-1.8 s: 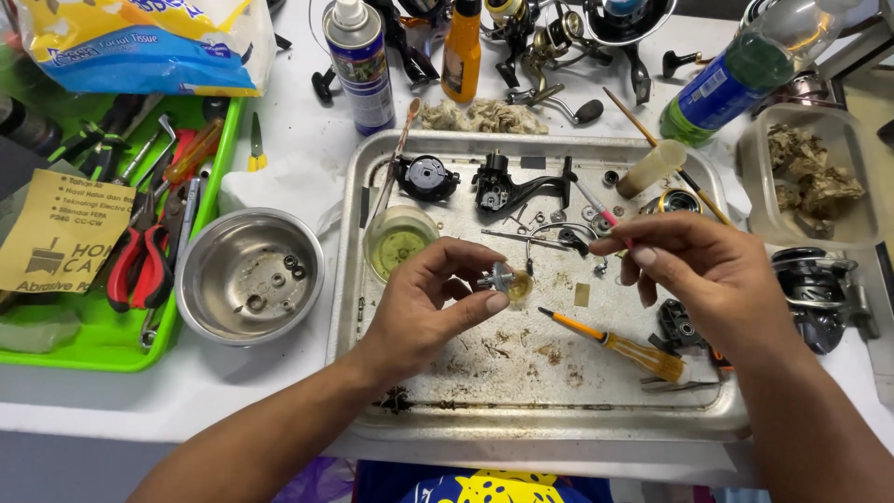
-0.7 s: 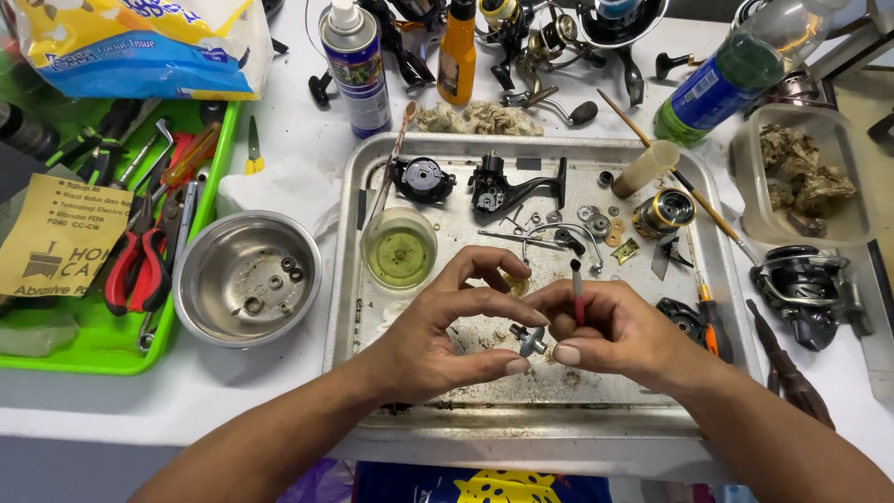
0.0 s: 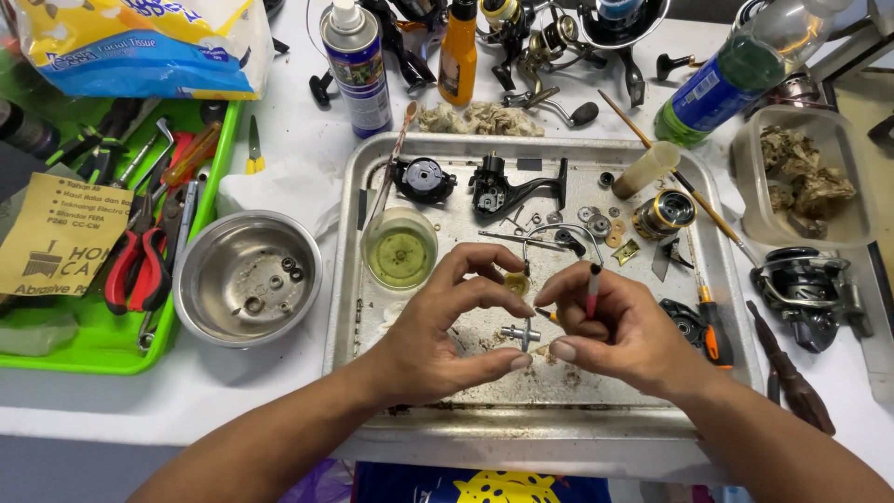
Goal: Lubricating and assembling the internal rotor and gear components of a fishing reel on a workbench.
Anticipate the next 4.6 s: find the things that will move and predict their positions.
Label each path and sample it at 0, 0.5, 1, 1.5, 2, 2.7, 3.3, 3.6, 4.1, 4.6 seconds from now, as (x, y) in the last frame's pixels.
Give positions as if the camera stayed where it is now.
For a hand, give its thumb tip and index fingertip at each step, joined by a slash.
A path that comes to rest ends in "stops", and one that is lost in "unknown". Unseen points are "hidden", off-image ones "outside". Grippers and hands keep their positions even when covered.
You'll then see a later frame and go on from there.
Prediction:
small metal drive gear with shaft: (525, 334) (513, 313) (516, 320) (518, 323) (523, 325) (528, 314) (515, 299) (501, 282) (484, 269) (490, 278)
small pink-handled brush: (592, 295) (598, 299) (588, 316) (585, 322) (576, 338) (584, 338) (588, 281) (576, 256) (619, 279) (564, 277)
left hand: (523, 359)/(526, 318) (519, 332)/(516, 294) (522, 334)/(516, 301) (521, 332)/(521, 300) (522, 330)/(517, 309) (531, 350)/(524, 294) (518, 330)/(513, 286) (503, 311)/(497, 267) (488, 297)/(480, 257) (491, 308)/(487, 260)
right hand: (553, 344)/(539, 308) (537, 333)/(542, 308) (525, 339)/(532, 313) (529, 340)/(550, 328) (530, 334)/(536, 324) (539, 320)/(552, 310) (570, 304)/(556, 285) (582, 283)/(568, 237) (592, 290)/(562, 265) (545, 285)/(536, 273)

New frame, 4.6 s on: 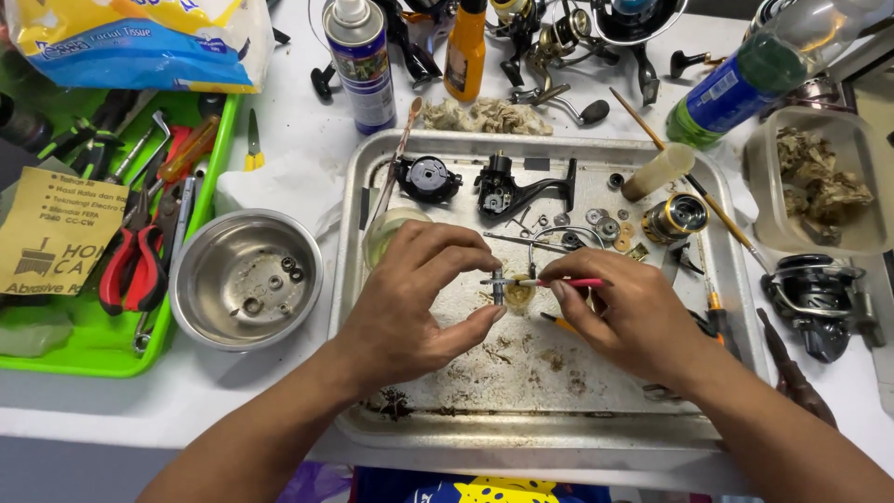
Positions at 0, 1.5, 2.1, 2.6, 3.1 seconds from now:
small metal drive gear with shaft: (497, 284) (515, 312) stops
small pink-handled brush: (573, 282) (624, 274) (618, 275) stops
left hand: (498, 315)/(494, 265) (515, 337)/(510, 303) (517, 343)/(509, 312) stops
right hand: (553, 290)/(544, 278) (639, 266)/(613, 270) (633, 260)/(606, 271) (628, 246)/(605, 272) (628, 253)/(612, 278)

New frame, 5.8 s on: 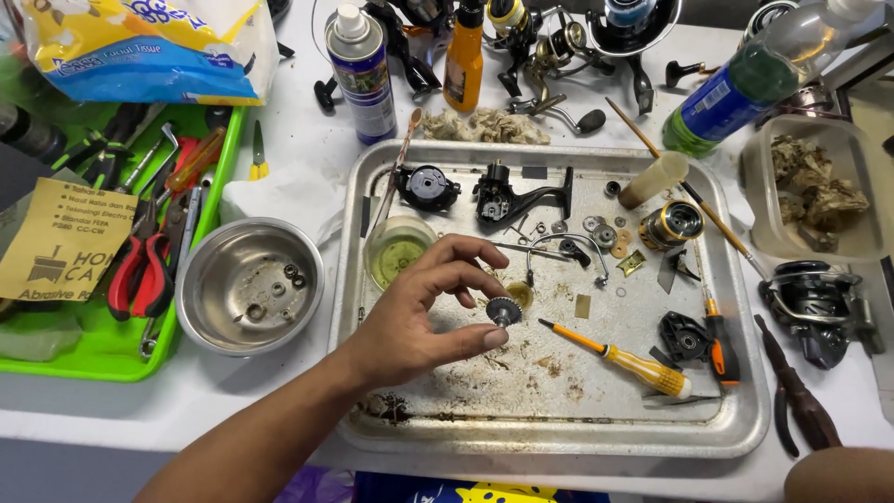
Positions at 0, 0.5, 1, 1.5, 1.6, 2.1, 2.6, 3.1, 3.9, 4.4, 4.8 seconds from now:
small metal drive gear with shaft: (503, 312) (505, 307) (506, 305) (505, 304) (506, 305) (507, 305) (507, 303) (506, 302) (504, 298) (499, 287) (499, 285)
small pink-handled brush: hidden (581, 288) (571, 292) (569, 292) (575, 290) (631, 278) (627, 273) (623, 272) (621, 272) (614, 286) (612, 276)
left hand: (501, 337)/(504, 304) (505, 335)/(507, 298) (505, 334)/(509, 295) (506, 332)/(507, 294) (506, 330)/(507, 294) (505, 323)/(502, 301) (502, 321)/(503, 301) (503, 322)/(501, 300) (502, 316)/(502, 295) (496, 302)/(501, 285) (493, 299)/(500, 286)
right hand: (882, 429)/(877, 455) (563, 291)/(551, 289) (553, 297)/(541, 292) (557, 297)/(546, 292) (565, 293)/(553, 291) (656, 277)/(633, 272) (648, 273)/(629, 267) (647, 267)/(625, 266) (641, 259)/(619, 265) (638, 281)/(613, 278) (639, 267)/(617, 269)

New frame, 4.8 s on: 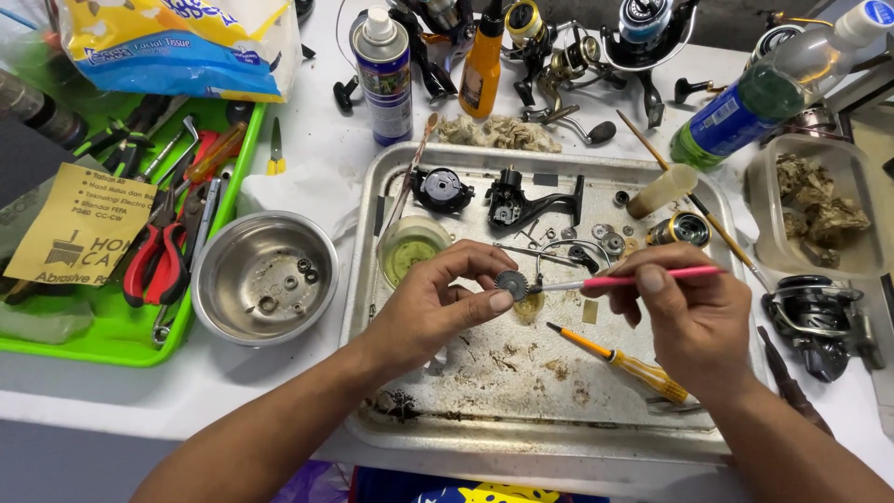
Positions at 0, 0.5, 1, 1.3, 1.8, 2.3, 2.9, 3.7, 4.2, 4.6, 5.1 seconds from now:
small metal drive gear with shaft: (511, 285) (513, 286) (509, 286) (509, 285) (509, 280) (506, 287) (496, 273) (499, 276) (500, 278) (502, 279) (509, 289)
small pink-handled brush: (622, 281) (639, 269) (633, 295) (634, 280) (607, 305) (607, 300) (585, 281) (572, 296) (570, 295) (580, 295) (625, 272)
left hand: (506, 298)/(512, 286) (510, 305)/(513, 287) (511, 305)/(501, 287) (506, 295)/(506, 288) (499, 290)/(511, 279) (498, 299)/(510, 286) (498, 292)/(499, 272) (501, 292)/(501, 272) (503, 293)/(503, 275) (504, 293)/(504, 278) (507, 298)/(504, 294)
right hand: (649, 272)/(626, 274) (666, 263)/(634, 264) (647, 293)/(629, 290) (652, 278)/(626, 273) (627, 308)/(600, 298) (628, 307)/(600, 295) (580, 270)/(569, 274) (565, 292)/(554, 287) (562, 291)/(555, 292) (570, 289)/(558, 290) (652, 262)/(630, 268)

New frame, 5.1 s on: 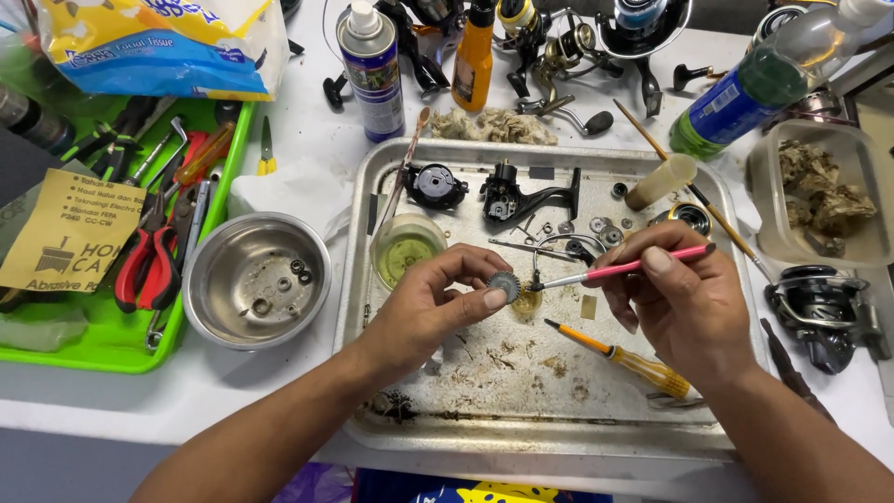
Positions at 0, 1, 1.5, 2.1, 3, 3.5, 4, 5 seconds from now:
left hand: (500, 298)/(498, 293) (509, 313)/(505, 301) (512, 318)/(507, 304) (505, 305)/(509, 298) (508, 312)/(510, 301) (504, 305)/(506, 296) (498, 295)/(506, 286) (495, 297)/(505, 286)
right hand: (649, 258)/(626, 264) (638, 249)/(614, 259) (634, 246)/(610, 262) (636, 239)/(609, 263) (645, 228)/(618, 262) (633, 246)/(612, 274) (655, 267)/(634, 276) (631, 264)/(610, 270)

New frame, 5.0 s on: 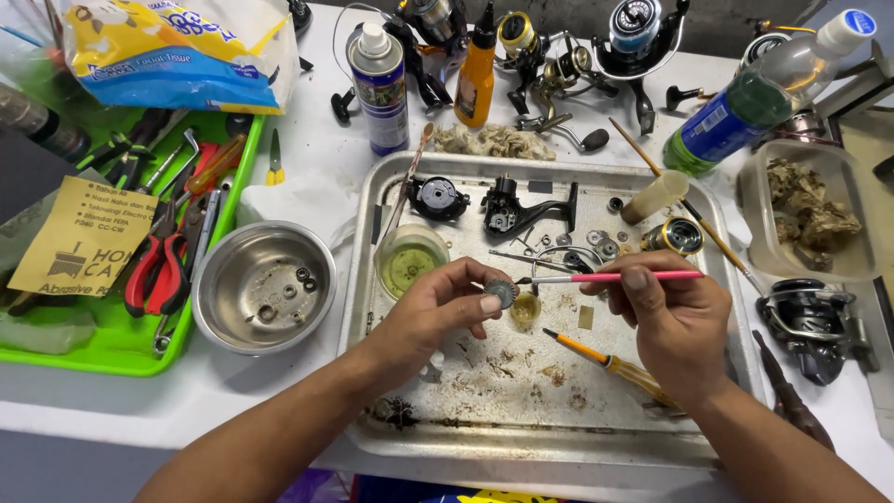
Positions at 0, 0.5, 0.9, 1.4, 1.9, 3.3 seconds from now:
small pink-handled brush: (610, 277) (582, 284) (568, 290) (569, 298) (567, 303) (602, 277)
right hand: (627, 274)/(606, 280) (590, 265)/(576, 275) (561, 284)/(550, 284) (562, 291)/(552, 291) (561, 296)/(549, 294) (627, 263)/(611, 270)

